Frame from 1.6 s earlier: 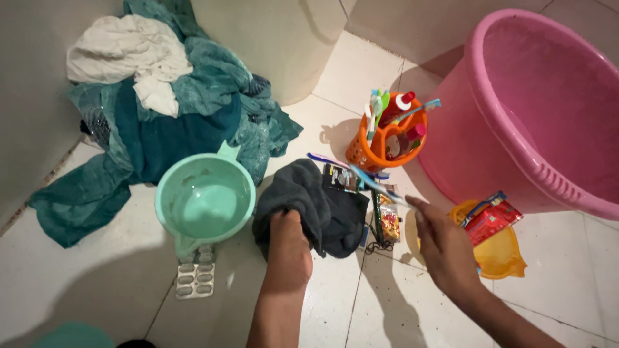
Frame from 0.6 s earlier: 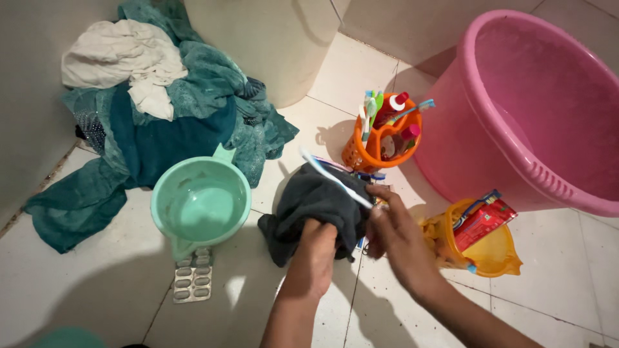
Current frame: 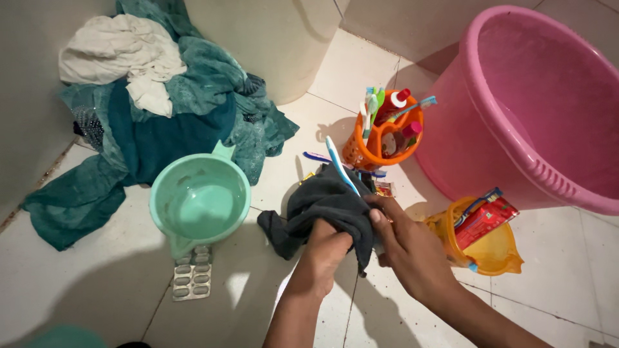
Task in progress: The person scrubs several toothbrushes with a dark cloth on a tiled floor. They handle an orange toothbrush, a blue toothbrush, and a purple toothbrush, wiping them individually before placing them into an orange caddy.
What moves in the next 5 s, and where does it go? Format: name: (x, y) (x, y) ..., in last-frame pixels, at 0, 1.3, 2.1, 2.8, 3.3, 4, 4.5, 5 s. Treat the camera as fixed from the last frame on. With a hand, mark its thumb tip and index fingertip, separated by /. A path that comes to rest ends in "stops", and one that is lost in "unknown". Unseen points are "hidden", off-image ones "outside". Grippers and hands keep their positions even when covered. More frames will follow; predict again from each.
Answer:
dark grey cloth: (323, 208) (346, 217) (346, 219) (341, 212) stops
blue and white toothbrush: (355, 191) (394, 204) (397, 210) (408, 200) (411, 198) (405, 204) (395, 212) (390, 212)
left hand: (355, 230)/(362, 208) (367, 243)/(372, 218) (369, 246)/(371, 216) (365, 232)/(358, 206) (364, 235)/(360, 209) (361, 238)/(361, 215) (364, 236)/(365, 215) (368, 236)/(380, 206)
right hand: (373, 214)/(366, 204) (395, 197)/(384, 206) (399, 190)/(384, 189) (421, 184)/(404, 172) (426, 179)/(411, 170) (415, 182)/(407, 182) (402, 194)/(394, 189) (393, 198)/(382, 193)

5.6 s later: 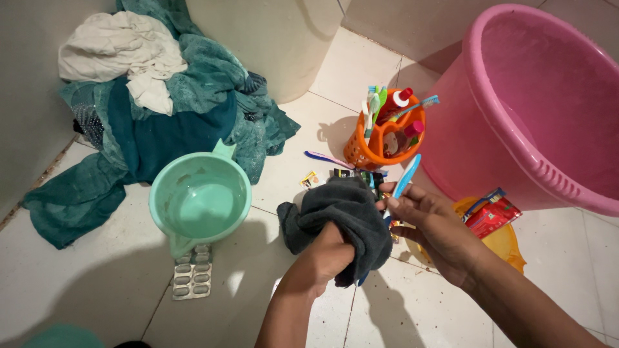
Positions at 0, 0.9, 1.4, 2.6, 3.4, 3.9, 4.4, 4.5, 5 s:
blue and white toothbrush: (391, 212) (394, 214) (403, 209) (404, 214) (409, 205) (409, 203) (399, 209) (397, 210) (387, 204)
left hand: (371, 236)/(372, 209) (371, 236)/(367, 213) (372, 230)/(363, 207) (368, 234)/(369, 212) (370, 233)/(360, 207) (370, 235)/(364, 206) (366, 240)/(365, 209) (365, 241)/(368, 212) (362, 233)/(360, 200)
right hand: (391, 200)/(380, 192) (397, 197)/(389, 189) (411, 186)/(402, 177) (413, 183)/(400, 171) (419, 178)/(419, 169) (416, 176)/(426, 170) (401, 189)/(408, 182) (397, 192)/(400, 183) (380, 203)/(379, 186)

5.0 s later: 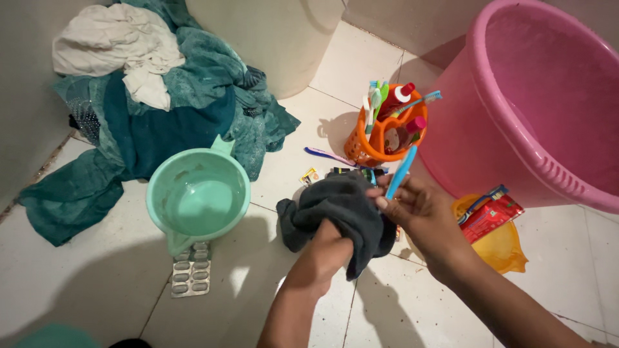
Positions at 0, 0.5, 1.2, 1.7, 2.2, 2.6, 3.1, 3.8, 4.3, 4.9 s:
dark grey cloth: (343, 211) (325, 201) (325, 201) (306, 195) (318, 201) (316, 199) (312, 199) (291, 197) (298, 195) (304, 196)
blue and white toothbrush: (387, 201) (348, 187) (351, 198) (423, 218) (528, 237) (512, 229) (471, 251) stops
purple and pink toothbrush: (339, 159) (339, 159) (339, 159) (339, 159) (339, 159) (339, 159) (339, 159) (339, 159) (327, 163) (364, 194)
left hand: (361, 230)/(359, 197) (345, 213)/(342, 195) (340, 198)/(335, 181) (290, 196)/(300, 195) (327, 202)/(325, 180) (317, 207)/(320, 178) (309, 195)/(312, 179) (285, 190)/(283, 182) (286, 191)/(286, 178) (330, 198)/(334, 188)
right hand: (380, 200)/(378, 183) (368, 225)/(362, 237) (371, 248)/(387, 251) (475, 249)/(477, 241) (558, 235)/(586, 264) (546, 232)/(562, 247) (512, 207)/(517, 203) (348, 183)/(341, 159) (340, 172)/(332, 159) (355, 245)/(351, 238)

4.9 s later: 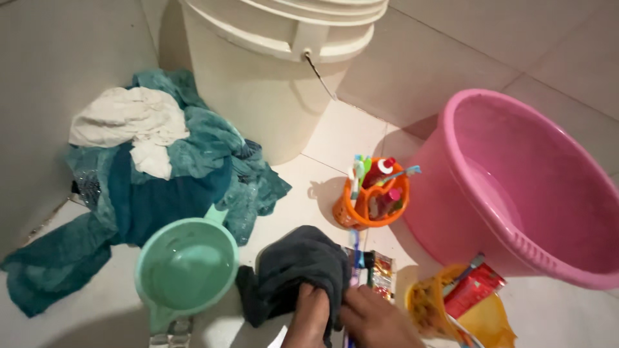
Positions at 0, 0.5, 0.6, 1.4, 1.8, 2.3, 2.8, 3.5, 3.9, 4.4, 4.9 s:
dark grey cloth: (300, 266) (326, 269) (331, 274) (335, 287) (331, 288) (339, 289) (345, 292) (343, 290) (343, 291) (345, 294) (346, 297)
purple and pink toothbrush: (356, 271) (346, 340) (350, 335) (379, 294) (378, 298) (389, 300) (397, 290) (397, 284) (395, 296) (401, 287) (412, 288)
left hand: (325, 270)/(329, 258) (355, 280)/(358, 283) (352, 290)/(359, 270) (373, 295)/(376, 308) (370, 290)/(373, 281) (376, 310)/(373, 288) (382, 305)/(381, 294) (374, 301)/(369, 285) (376, 312)/(378, 303) (385, 310)/(385, 295) (382, 314)/(383, 302)
right hand: (349, 323)/(345, 314) outside/(362, 331) (386, 325)/(384, 294) (376, 304)/(374, 288) (374, 307)/(376, 297) (390, 303)/(392, 294) (404, 293)/(406, 289) (415, 280)/(412, 275) (423, 283)/(421, 281) (430, 273)/(426, 269) (407, 297)/(402, 292)

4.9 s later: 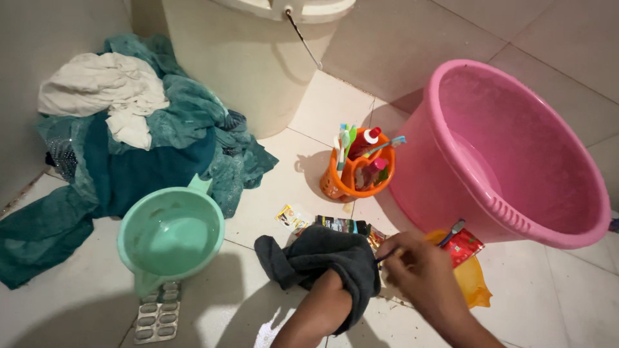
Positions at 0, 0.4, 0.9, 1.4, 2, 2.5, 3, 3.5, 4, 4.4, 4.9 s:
dark grey cloth: (329, 261) (329, 262) (322, 261) (330, 261) (320, 255) (321, 253) (320, 253) (323, 256) (322, 255) stops
purple and pink toothbrush: (392, 249) (400, 250) (370, 256) (410, 251) (402, 243) (396, 237) (396, 237) (400, 238) (402, 241) (398, 242) (389, 245)
left hand: (363, 275)/(365, 264) (369, 276)/(371, 263) (361, 279)/(363, 265) (372, 278)/(373, 275) (350, 265)/(348, 252) (345, 263)/(336, 241) (348, 266)/(341, 243) (354, 268)/(348, 248) (356, 262)/(356, 251) (351, 262)/(350, 247) (339, 260)/(338, 247)
right hand: (387, 257)/(382, 253) (431, 215)/(427, 217) (364, 259)/(365, 267) (448, 220)/(444, 222) (445, 214)/(445, 215) (440, 214)/(435, 211) (438, 213)/(431, 212) (442, 212)/(433, 210) (441, 211)/(436, 209) (436, 218)/(434, 214) (426, 225)/(424, 220)

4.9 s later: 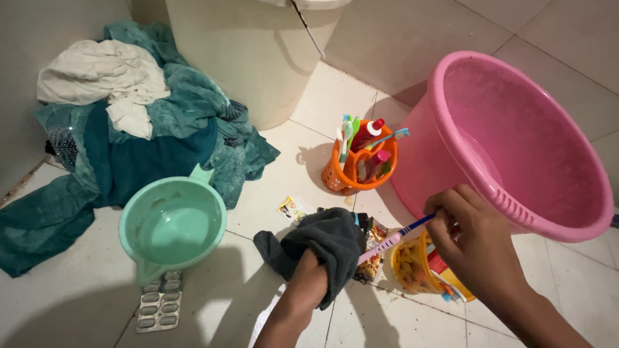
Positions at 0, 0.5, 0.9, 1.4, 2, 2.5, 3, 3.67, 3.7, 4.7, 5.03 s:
dark grey cloth: (321, 245) (320, 244) (320, 244) (319, 242) (319, 241) (329, 243) (333, 251) stops
purple and pink toothbrush: (396, 238) (395, 237) (395, 236) (393, 237) (410, 225) (391, 246) stops
left hand: (343, 251)/(342, 239) (343, 249)/(343, 241) (343, 249)/(343, 239) (340, 248)/(340, 241) (340, 247)/(336, 233) (357, 254)/(360, 243) (366, 260)/(369, 248) (370, 261)/(375, 245) (370, 261)/(374, 245) (366, 255)/(371, 244) (366, 256)/(370, 244)
right hand: (435, 218)/(433, 214) (435, 216)/(432, 211) (434, 214)/(431, 211) (433, 216)/(429, 212) (458, 198)/(452, 186) (414, 225)/(414, 217) (382, 237)/(379, 225) (393, 222)/(400, 218) (394, 221)/(401, 218) (401, 216)/(402, 212) (411, 211)/(415, 208)

